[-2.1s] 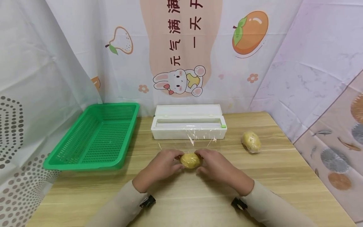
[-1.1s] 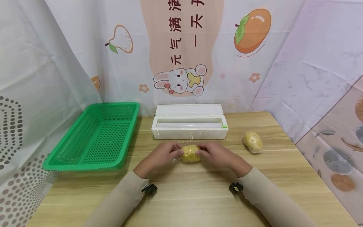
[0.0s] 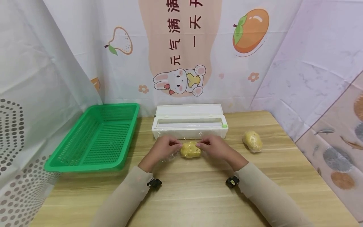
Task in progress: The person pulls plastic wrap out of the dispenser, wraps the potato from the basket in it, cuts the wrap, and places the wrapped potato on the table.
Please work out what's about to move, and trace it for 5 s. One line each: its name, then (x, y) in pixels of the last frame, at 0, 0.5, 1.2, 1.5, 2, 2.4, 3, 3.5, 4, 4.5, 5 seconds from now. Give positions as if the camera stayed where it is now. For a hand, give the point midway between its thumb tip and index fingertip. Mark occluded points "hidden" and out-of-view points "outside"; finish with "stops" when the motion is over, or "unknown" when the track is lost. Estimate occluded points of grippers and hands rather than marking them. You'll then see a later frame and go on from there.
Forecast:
clear plastic wrap sheet: (191, 145) (190, 145) (191, 144) (192, 144) (194, 144) (194, 144) (199, 143) (213, 148) stops
left hand: (181, 148) (180, 149) (180, 147) (181, 146) (183, 145) (190, 145) (192, 145) (197, 138) (211, 125) (224, 123) (228, 123)
right hand: (195, 148) (195, 148) (198, 146) (210, 136) (222, 125) stops

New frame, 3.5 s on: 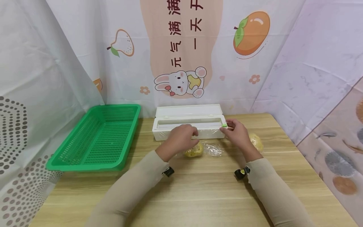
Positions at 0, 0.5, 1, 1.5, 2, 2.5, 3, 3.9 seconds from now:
left hand: (197, 139) (211, 127) (225, 125) (228, 125) (225, 126) (224, 126) (223, 127) (218, 128)

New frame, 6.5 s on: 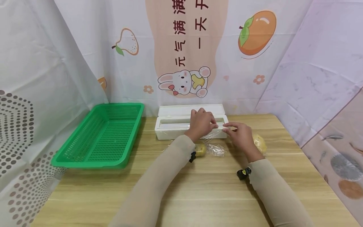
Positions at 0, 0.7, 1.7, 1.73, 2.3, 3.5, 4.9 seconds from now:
left hand: (216, 127) (202, 127) (183, 127) (182, 127) (170, 127) (162, 129) (161, 143)
right hand: (223, 128) (223, 128) (223, 128) (223, 128) (224, 128) (224, 128) (226, 145)

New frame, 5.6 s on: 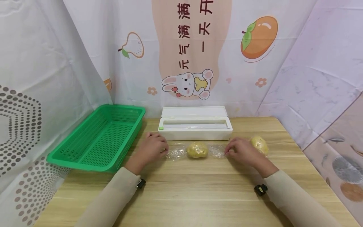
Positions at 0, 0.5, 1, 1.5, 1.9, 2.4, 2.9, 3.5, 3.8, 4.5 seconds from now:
yellow potato: (197, 150) (197, 149) (196, 143) (196, 147) (197, 152) (198, 159) (198, 161) (197, 163) (197, 165) (195, 167)
clear plastic wrap sheet: (197, 151) (197, 149) (195, 144) (196, 147) (197, 152) (198, 159) (198, 161) (197, 163) (197, 165) (195, 165)
left hand: (165, 152) (165, 148) (183, 142) (182, 150) (184, 156) (184, 165) (184, 163) (183, 161) (185, 158) (192, 166)
right hand: (227, 155) (225, 151) (210, 142) (205, 148) (208, 153) (209, 161) (209, 163) (210, 168) (209, 175) (202, 185)

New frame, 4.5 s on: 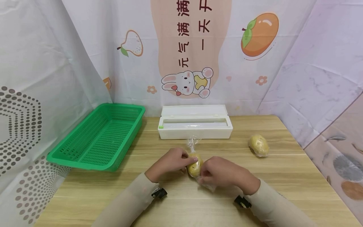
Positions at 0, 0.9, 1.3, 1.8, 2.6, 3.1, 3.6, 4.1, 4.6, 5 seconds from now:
left hand: (191, 165) (194, 162) (194, 160) (193, 158) (193, 153) (193, 152) (191, 150) (193, 153) (192, 155) (194, 157)
right hand: (202, 184) (195, 149) (194, 149) (194, 151) (196, 150) (195, 149) (196, 150) (196, 156) stops

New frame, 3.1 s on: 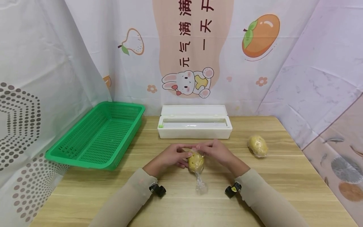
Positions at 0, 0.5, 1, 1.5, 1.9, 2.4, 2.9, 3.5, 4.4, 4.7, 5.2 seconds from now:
yellow potato: (196, 162) (196, 162) (196, 162) (194, 158) stops
clear plastic wrap sheet: (197, 165) (197, 165) (197, 165) (194, 162) (195, 163) (194, 162) (193, 162) (192, 160) (192, 156) stops
right hand: (194, 149) (195, 150) (195, 156) (194, 157) (194, 158) (195, 157) (194, 162) (192, 175) (194, 165) (194, 162) (195, 156)

